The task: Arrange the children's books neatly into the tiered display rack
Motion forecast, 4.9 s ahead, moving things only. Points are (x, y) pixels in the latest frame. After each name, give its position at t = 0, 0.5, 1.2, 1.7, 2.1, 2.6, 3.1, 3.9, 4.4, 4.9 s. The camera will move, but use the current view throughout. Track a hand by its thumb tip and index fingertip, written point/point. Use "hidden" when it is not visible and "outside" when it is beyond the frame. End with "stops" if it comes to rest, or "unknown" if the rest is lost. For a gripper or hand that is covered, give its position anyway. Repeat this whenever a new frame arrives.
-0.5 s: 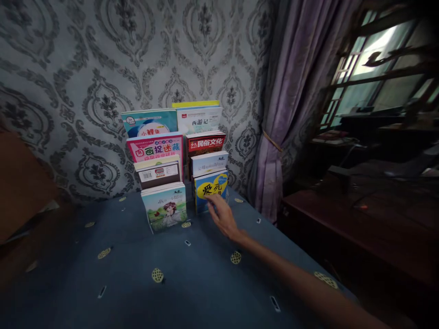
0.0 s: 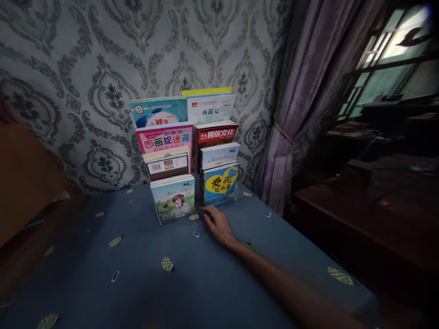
right hand: (205, 215)/(197, 211) (215, 206)/(217, 203) (210, 213)/(205, 212) (212, 211)/(204, 206) (236, 190)/(236, 183) (234, 194)/(234, 183) (234, 186)/(234, 178) (232, 185)/(231, 181) (232, 187)/(232, 181) (234, 176)/(233, 170)

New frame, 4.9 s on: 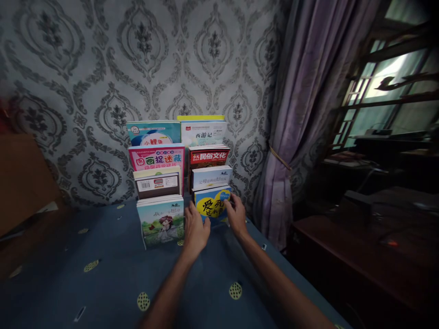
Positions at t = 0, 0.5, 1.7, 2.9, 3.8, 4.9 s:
left hand: (205, 218)/(192, 201) (204, 215)/(191, 196) (207, 213)/(193, 194) (207, 272)/(211, 253) (207, 274)/(213, 253) (137, 162)/(132, 153)
right hand: (225, 200)/(225, 193) (224, 198)/(224, 191) (229, 189)/(228, 182) (237, 202)/(231, 205) (202, 242)/(199, 249) (181, 157)/(180, 149)

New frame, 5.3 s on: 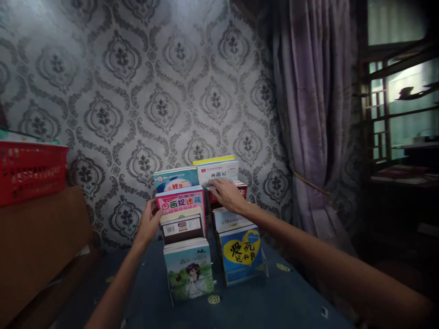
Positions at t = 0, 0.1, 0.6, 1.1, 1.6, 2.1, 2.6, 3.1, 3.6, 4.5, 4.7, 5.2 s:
left hand: (165, 208)/(161, 200) (165, 208)/(163, 202) (166, 210)/(164, 205) (166, 207)/(166, 207) (161, 184)/(163, 184) (161, 183)/(162, 184) (183, 175)/(185, 170) (183, 173)/(182, 168) (183, 174)/(182, 169) (182, 172)/(181, 167) (182, 173)/(181, 167) (189, 196)/(187, 185)
right hand: (211, 187)/(208, 185) (211, 189)/(210, 189) (200, 194)/(196, 184) (199, 193)/(196, 184) (194, 182)/(192, 178) (194, 182)/(190, 179) (207, 172)/(198, 164) (207, 170)/(196, 162) (205, 173)/(202, 165) (201, 174)/(196, 170) (199, 180)/(191, 182) (200, 182)/(190, 183)

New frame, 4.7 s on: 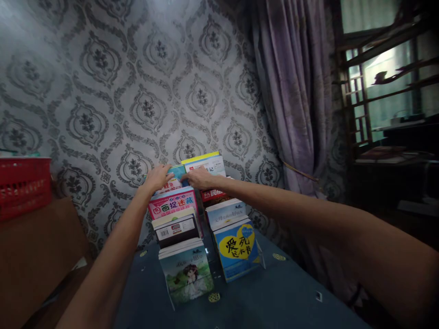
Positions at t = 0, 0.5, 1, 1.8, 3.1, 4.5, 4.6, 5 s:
left hand: (172, 174)/(171, 169) (179, 198)/(177, 186) (176, 197)/(172, 192) (176, 191)/(170, 186) (176, 198)/(173, 187) (172, 200)/(173, 188) (171, 202)/(173, 188) (170, 206)/(172, 191)
right hand: (190, 181)/(182, 183) (191, 182)/(181, 184) (189, 182)/(181, 183) (187, 189)/(182, 182) (188, 204)/(183, 202) (200, 193)/(195, 190) (199, 193)/(195, 191) (203, 193)/(197, 193)

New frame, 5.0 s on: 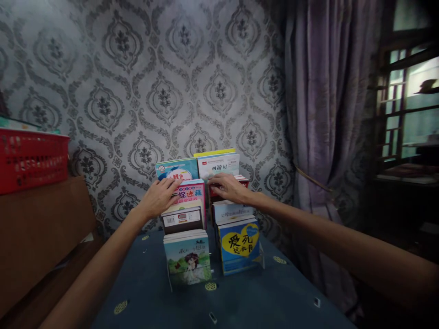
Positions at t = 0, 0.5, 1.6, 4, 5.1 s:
left hand: (179, 196)/(182, 181) (163, 171)/(160, 162) (165, 171)/(164, 162) (148, 197)/(155, 190) (162, 183)/(167, 184)
right hand: (212, 188)/(206, 186) (217, 178)/(210, 175) (212, 165)/(209, 159) (206, 231)/(188, 218) (177, 170)/(175, 160)

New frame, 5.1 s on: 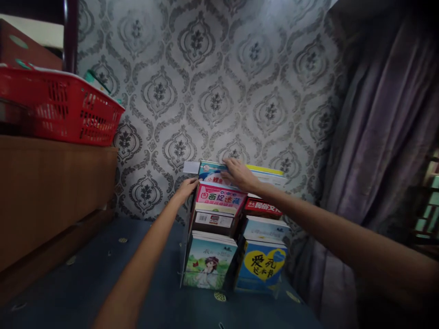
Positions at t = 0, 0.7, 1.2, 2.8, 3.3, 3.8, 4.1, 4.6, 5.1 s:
left hand: (204, 179)/(204, 182) (206, 178)/(205, 183) (205, 180)/(204, 185) (211, 174)/(206, 176) (212, 176)/(209, 180) (202, 176)/(197, 179) (213, 192)/(206, 192) (212, 185)/(206, 190) (205, 189)/(198, 190)
right hand: (222, 172)/(220, 162) (206, 163)/(211, 166) (206, 163)/(211, 165) (268, 181)/(263, 182) (269, 182)/(262, 186) (296, 184)/(287, 187) (250, 202)/(246, 192) (236, 194)/(236, 189) (237, 194)/(233, 179)

